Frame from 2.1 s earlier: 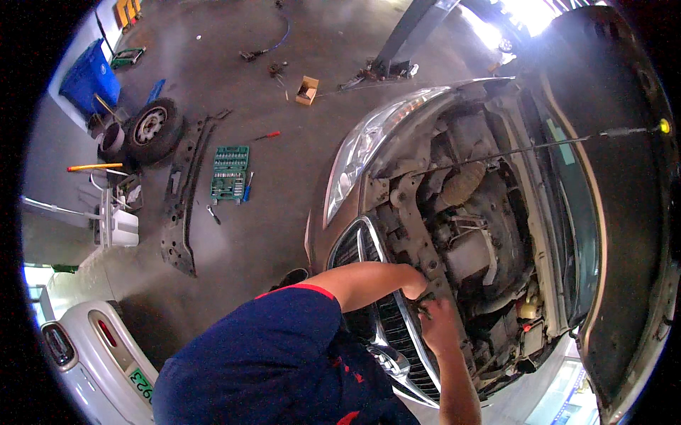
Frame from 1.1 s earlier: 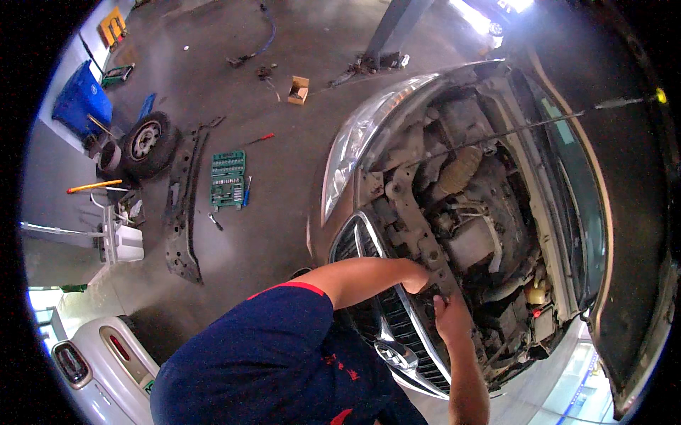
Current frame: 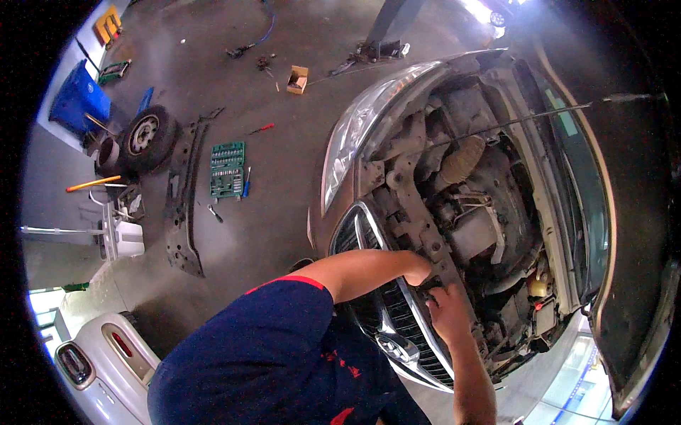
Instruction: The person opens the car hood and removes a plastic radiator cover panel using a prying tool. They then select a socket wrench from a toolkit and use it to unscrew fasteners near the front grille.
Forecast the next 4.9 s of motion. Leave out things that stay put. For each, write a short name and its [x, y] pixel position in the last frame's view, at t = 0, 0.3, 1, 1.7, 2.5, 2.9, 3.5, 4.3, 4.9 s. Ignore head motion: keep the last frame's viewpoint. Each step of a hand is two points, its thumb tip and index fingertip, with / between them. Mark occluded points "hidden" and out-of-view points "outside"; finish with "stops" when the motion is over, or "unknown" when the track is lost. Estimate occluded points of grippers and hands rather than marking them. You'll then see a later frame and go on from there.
socket driver with green-black handle: [431, 294] [427, 296] [436, 294] [427, 294] [433, 298] [435, 297] [431, 294] [433, 298] [456, 273]
left hand: [412, 280]/[410, 277] [415, 283]/[414, 283] [406, 275]/[402, 275] [399, 273]/[398, 278] [408, 278]/[406, 278] [407, 280]/[405, 279] [407, 279]/[405, 280] [408, 282]/[406, 282] [419, 253]/[420, 256]
right hand: [431, 299]/[439, 292] [431, 306]/[438, 295] [433, 300]/[440, 297] [427, 306]/[432, 303] [430, 299]/[436, 298] [431, 306]/[437, 301] [431, 307]/[431, 298] [431, 305]/[435, 297] [457, 289]/[456, 276]

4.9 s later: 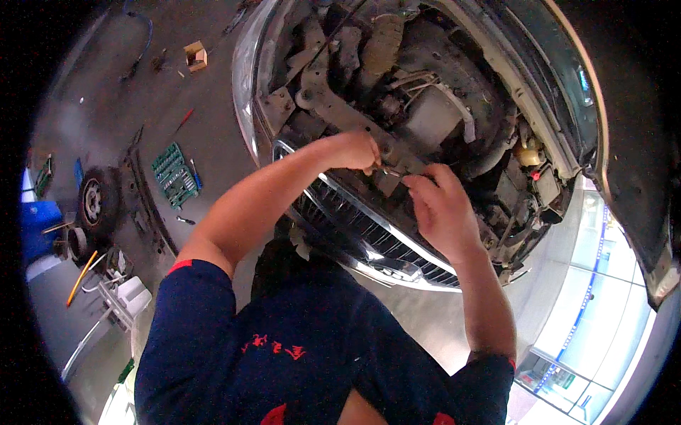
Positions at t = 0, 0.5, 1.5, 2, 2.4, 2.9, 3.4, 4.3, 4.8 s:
socket driver with green-black handle: [410, 176] [355, 162] [329, 147] [332, 145] [334, 144] [328, 153] [323, 151] [333, 150] [334, 144]
left hand: [369, 164]/[373, 166] [301, 119]/[308, 117] [322, 154]/[321, 153] [326, 154]/[325, 155] [326, 153]/[325, 152] [329, 150]/[328, 150] [325, 152]/[325, 151] [330, 151]/[330, 151] [330, 150]/[332, 149]
right hand: [420, 195]/[410, 181] [369, 171]/[363, 160] [336, 151]/[342, 141] [335, 146]/[350, 140] [342, 153]/[342, 143] [330, 155]/[330, 144] [326, 163]/[330, 147] [340, 159]/[343, 143] [339, 149]/[343, 137]

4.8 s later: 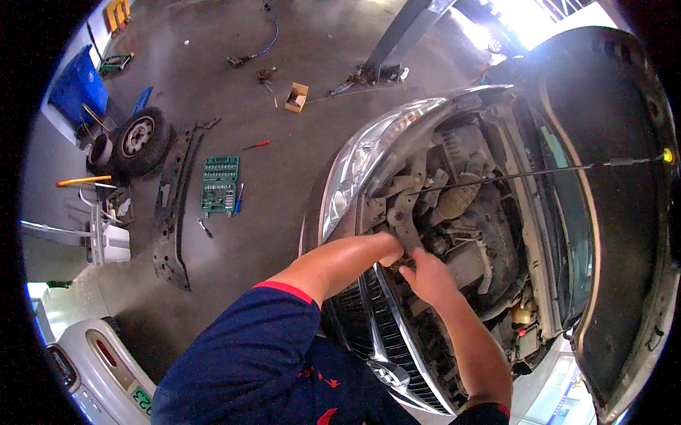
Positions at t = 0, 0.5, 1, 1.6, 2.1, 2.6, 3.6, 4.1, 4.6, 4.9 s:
socket driver with green-black handle: [405, 263] [401, 267] [405, 263] [398, 263] [401, 265] [404, 267] [407, 271] [425, 296] [440, 319] [452, 365]
left hand: [380, 259]/[381, 259] [380, 260]/[380, 259] [379, 261]/[380, 260] [377, 258]/[379, 258] [374, 258]/[374, 257] [374, 264]/[384, 265] [375, 260]/[377, 261] [372, 259]/[379, 259] [392, 290]/[396, 282] [369, 315]/[372, 318]
right hand: [408, 269]/[413, 262] [404, 277]/[411, 266] [408, 272]/[415, 267] [402, 268]/[407, 258] [404, 275]/[405, 264] [411, 273]/[415, 263] [408, 275]/[412, 271] [398, 278]/[404, 272] [458, 324]/[456, 321] [462, 374]/[461, 371]

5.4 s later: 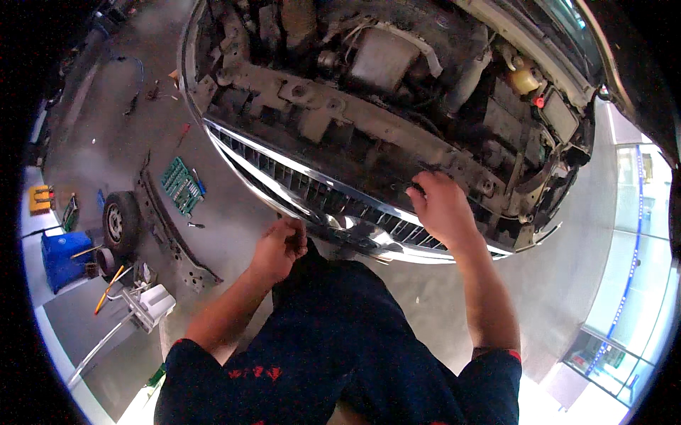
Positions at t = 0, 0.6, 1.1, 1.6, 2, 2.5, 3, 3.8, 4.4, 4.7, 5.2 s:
socket driver with green-black handle: [415, 188] [427, 193] [412, 186] [394, 177] [373, 168] [389, 188] [401, 181] [411, 175] [402, 189] [399, 196] [415, 173]
left hand: [292, 231]/[297, 228] [292, 226]/[299, 228] [306, 214]/[315, 211] [316, 217]/[327, 217] [315, 224]/[326, 224] [318, 217]/[331, 220] [301, 218]/[313, 218] [306, 216]/[317, 219] [306, 215]/[316, 218] [309, 217]/[321, 222] [312, 213]/[322, 219]
right hand: [415, 190]/[420, 182] [424, 194]/[429, 186] [407, 190]/[415, 183] [398, 161]/[392, 165] [372, 163]/[370, 167] [396, 195]/[399, 182] [403, 186]/[410, 173] [407, 187]/[418, 172] [399, 191]/[409, 177] [401, 195]/[402, 181] [419, 185]/[424, 173]

